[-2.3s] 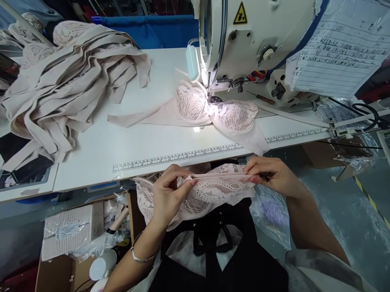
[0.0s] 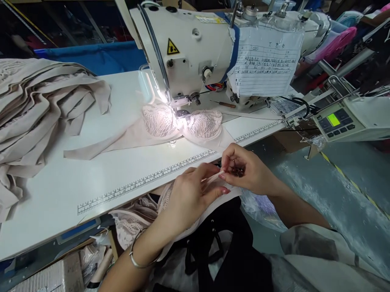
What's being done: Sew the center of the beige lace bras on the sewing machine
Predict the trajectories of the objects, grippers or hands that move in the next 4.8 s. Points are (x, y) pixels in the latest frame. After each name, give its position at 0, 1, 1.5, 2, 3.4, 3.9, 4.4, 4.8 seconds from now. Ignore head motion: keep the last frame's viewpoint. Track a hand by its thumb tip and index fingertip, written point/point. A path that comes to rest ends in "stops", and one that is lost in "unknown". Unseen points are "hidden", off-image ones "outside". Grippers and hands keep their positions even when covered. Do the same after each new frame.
beige lace bra: (192, 203) (192, 204) (193, 201) (206, 220) (153, 184) stops
beige lace bra: (182, 130) (182, 130) (182, 130) (182, 130) (181, 128) (178, 126) stops
black thread snips: (236, 170) (214, 167) (243, 187) hidden (195, 125) (194, 125) (192, 127) (193, 122)
left hand: (221, 183)/(216, 175) (219, 174)/(221, 178) (201, 161)/(207, 159) (166, 238)/(181, 228) (167, 128)/(177, 128) (166, 125)/(175, 125) (164, 121)/(173, 124) (176, 130)/(176, 124)
right hand: (218, 176)/(226, 168) (215, 169)/(215, 163) (233, 200)/(245, 195) unknown

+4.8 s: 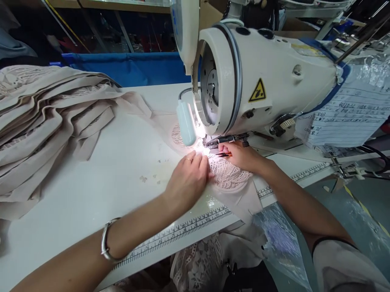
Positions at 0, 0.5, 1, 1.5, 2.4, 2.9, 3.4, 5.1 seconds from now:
beige lace bra: (204, 154) (204, 154) (197, 152) (192, 154) (188, 147) (184, 145) (183, 142) (167, 127)
black thread snips: (224, 154) (223, 162) (223, 161) (230, 168) (228, 166) (226, 168) (228, 167) (241, 176)
left hand: (207, 167)/(205, 156) (198, 163)/(205, 151) (208, 168)/(213, 163) (206, 163)/(211, 162) (201, 160)/(206, 161) (201, 159)/(202, 159) (202, 160)/(202, 162) outside
right hand: (225, 154)/(219, 153) (230, 156)/(212, 156) (227, 158)/(211, 157) (222, 160)/(214, 164) (221, 159)/(209, 160) (221, 159)/(211, 163) (221, 158)/(212, 163) (241, 169)/(227, 175)

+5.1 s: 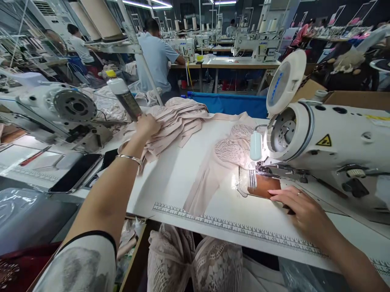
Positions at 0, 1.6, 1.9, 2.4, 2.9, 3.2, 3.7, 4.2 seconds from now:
beige lace bra: hidden (239, 218) (236, 212) (236, 221) (235, 214) (271, 225) (264, 214) (268, 218)
black thread snips: (289, 211) (262, 217) (257, 213) (250, 225) (257, 224) (298, 221) (270, 183) (269, 186)
left hand: (168, 114)/(164, 122) (254, 222)/(231, 231) (246, 223)/(231, 243) (237, 188)/(232, 205) (199, 157)/(191, 147) (262, 225)/(273, 218) (257, 183)/(252, 184) (261, 200)/(258, 181)
right hand: (291, 205)/(273, 202) (243, 213)/(252, 223) (245, 198)/(256, 216) (240, 221)/(250, 234) (250, 222)/(249, 227) (283, 221)/(302, 233) (265, 181)/(266, 185) (265, 182)/(268, 187)

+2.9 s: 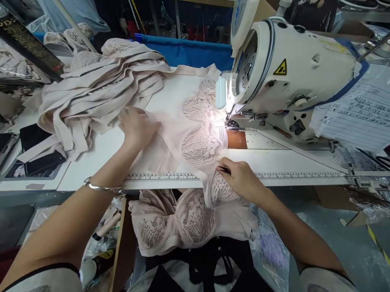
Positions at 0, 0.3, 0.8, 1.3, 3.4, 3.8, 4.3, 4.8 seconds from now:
beige lace bra: (206, 166) (235, 166) (231, 156) (234, 156) (232, 154) (228, 148) stops
black thread snips: (224, 170) (254, 158) (237, 136) (235, 138) (230, 140) (231, 137) (236, 153) (238, 148)
left hand: (163, 119)/(150, 108) (229, 169)/(237, 163) (225, 137)/(221, 139) (228, 151)/(226, 136) (213, 144)/(228, 143) (217, 140)/(224, 139) (219, 147)/(227, 141) (225, 147)/(227, 143)
right hand: (219, 169)/(218, 173) (243, 161)/(257, 165) (232, 135)/(233, 138) (232, 135)/(234, 139) (235, 136)/(226, 135) (234, 134)/(229, 138) (231, 147)/(237, 154) (237, 145)/(229, 134)

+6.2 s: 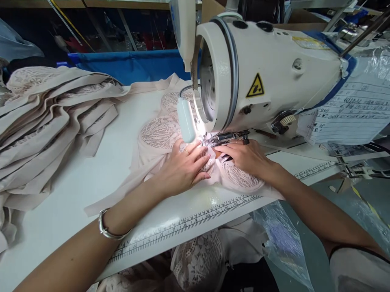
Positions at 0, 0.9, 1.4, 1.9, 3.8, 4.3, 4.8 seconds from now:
beige lace bra: (163, 119) (163, 119) (163, 119) (135, 121) hidden hidden hidden
beige lace bra: (216, 170) (219, 168) (214, 162) stops
black thread snips: (227, 158) (231, 164) (228, 175) (222, 190) (159, 162) (234, 262) (250, 262)
left hand: (211, 174)/(210, 159) (209, 168)/(209, 157) (204, 161)/(206, 151) (121, 94)/(133, 106) unknown

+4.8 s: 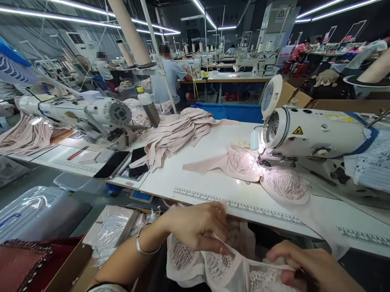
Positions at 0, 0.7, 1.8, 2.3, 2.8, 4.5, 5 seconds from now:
beige lace bra: (241, 268) (248, 256) (250, 265) (254, 271) (254, 274) hidden hidden
black thread snips: (275, 224) (293, 231) (268, 247) (270, 240) (272, 242) hidden hidden
left hand: (229, 254)/(216, 258) (227, 206)/(211, 217) (249, 240)/(243, 231) (259, 277)/(246, 269) (260, 281)/(243, 270) unknown

